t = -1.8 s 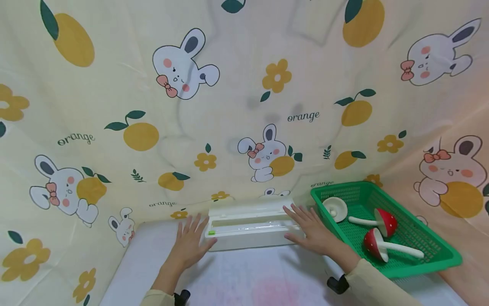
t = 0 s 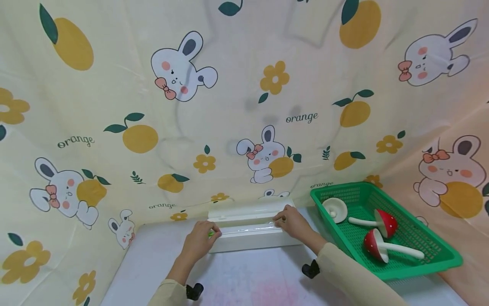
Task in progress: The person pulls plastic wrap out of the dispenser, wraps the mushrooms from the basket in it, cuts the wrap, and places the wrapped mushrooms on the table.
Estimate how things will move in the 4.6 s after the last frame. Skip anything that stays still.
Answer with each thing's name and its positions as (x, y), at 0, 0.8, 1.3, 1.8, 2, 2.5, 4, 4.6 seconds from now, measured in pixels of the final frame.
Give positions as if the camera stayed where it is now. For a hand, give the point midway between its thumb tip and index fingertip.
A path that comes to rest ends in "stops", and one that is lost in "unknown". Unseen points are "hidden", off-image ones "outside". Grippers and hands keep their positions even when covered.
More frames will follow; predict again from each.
clear plastic wrap sheet: (247, 228) (248, 226) (248, 223) (250, 224) (249, 225) (249, 224) (247, 219) (248, 215)
left hand: (225, 235) (224, 227) (224, 224) (228, 229) (227, 232) (223, 228) (220, 216) (219, 211)
right hand: (278, 223) (281, 220) (281, 218) (281, 219) (281, 218) (282, 217) (283, 210) (285, 205)

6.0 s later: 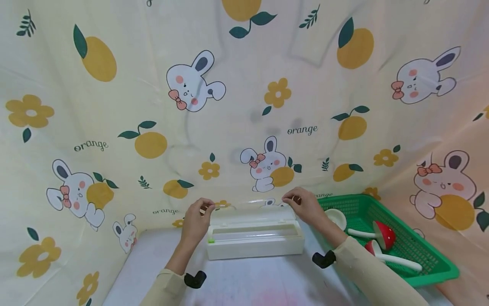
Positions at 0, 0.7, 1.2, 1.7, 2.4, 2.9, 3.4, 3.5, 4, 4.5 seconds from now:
clear plastic wrap sheet: (249, 215) (250, 211) (250, 207) (250, 206) (251, 211) (252, 220) (254, 236) (256, 241) (259, 265) (260, 282)
left hand: (219, 205) (218, 198) (216, 193) (216, 189) (214, 197) (214, 212) (216, 237) (217, 243) (223, 272) (224, 293)
right hand: (288, 200) (288, 191) (289, 186) (289, 181) (294, 191) (298, 210) (304, 235) (305, 242) (307, 277) (305, 296)

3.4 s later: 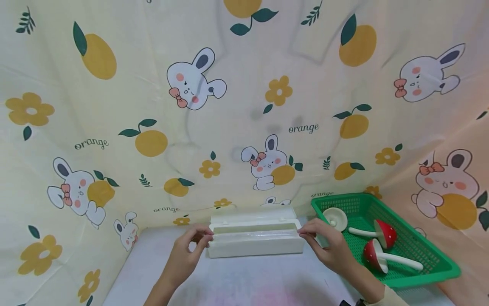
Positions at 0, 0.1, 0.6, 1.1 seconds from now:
clear plastic wrap sheet: (255, 235) (256, 239) (260, 263) (261, 281)
left hand: (217, 235) (218, 242) (224, 270) (225, 291)
right hand: (305, 234) (306, 241) (307, 275) (306, 295)

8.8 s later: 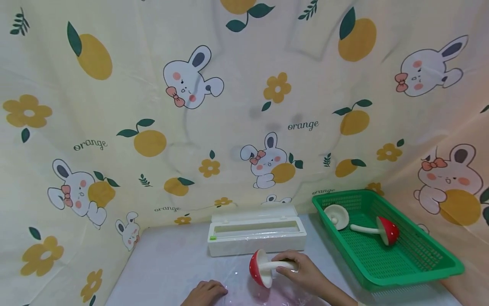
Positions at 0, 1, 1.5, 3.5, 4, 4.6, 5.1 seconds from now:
red-capped toy mushroom with white stem: (263, 268) (249, 275) stops
clear plastic wrap sheet: (258, 291) (258, 291) (258, 291) (265, 286) (265, 287) (266, 286) (266, 282)
right hand: (278, 264) (264, 272) (264, 272) (304, 290) (306, 301) (309, 297) (309, 287)

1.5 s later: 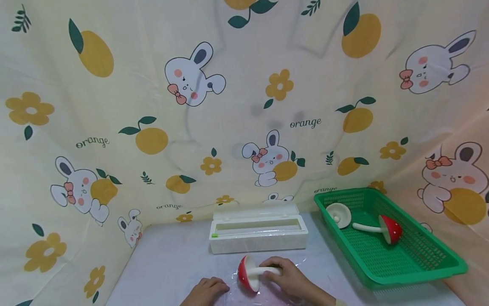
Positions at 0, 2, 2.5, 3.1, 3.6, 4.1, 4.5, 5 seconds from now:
red-capped toy mushroom with white stem: (251, 273) (251, 273) (251, 273) (251, 273) (251, 273) (251, 265) (251, 260) (250, 259)
clear plastic wrap sheet: (264, 289) (267, 284) (267, 285) (267, 284) (268, 280) (267, 270) (267, 264) (266, 260)
right hand: (266, 270) (305, 288) (307, 299) (310, 295) (311, 285) (307, 268) (305, 254) (295, 246)

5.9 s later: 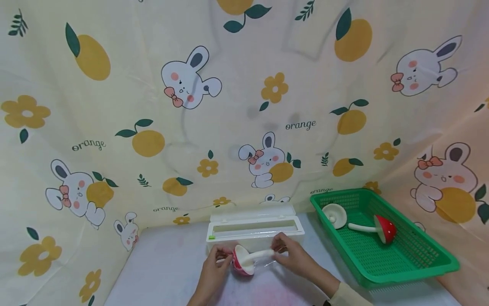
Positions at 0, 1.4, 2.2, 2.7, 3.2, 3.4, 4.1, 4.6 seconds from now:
red-capped toy mushroom with white stem: (246, 259) (248, 252) (249, 239) (247, 235) (247, 232) (247, 231) (245, 220) (246, 213)
clear plastic wrap sheet: (261, 259) (259, 251) (260, 236) (259, 233) (260, 231) (259, 230) (258, 221) (259, 217)
left hand: (236, 253) (246, 255) (248, 241) (246, 236) (246, 234) (246, 231) (243, 221) (243, 214)
right hand: (275, 250) (276, 248) (275, 236) (273, 239) (273, 236) (272, 233) (272, 223) (274, 217)

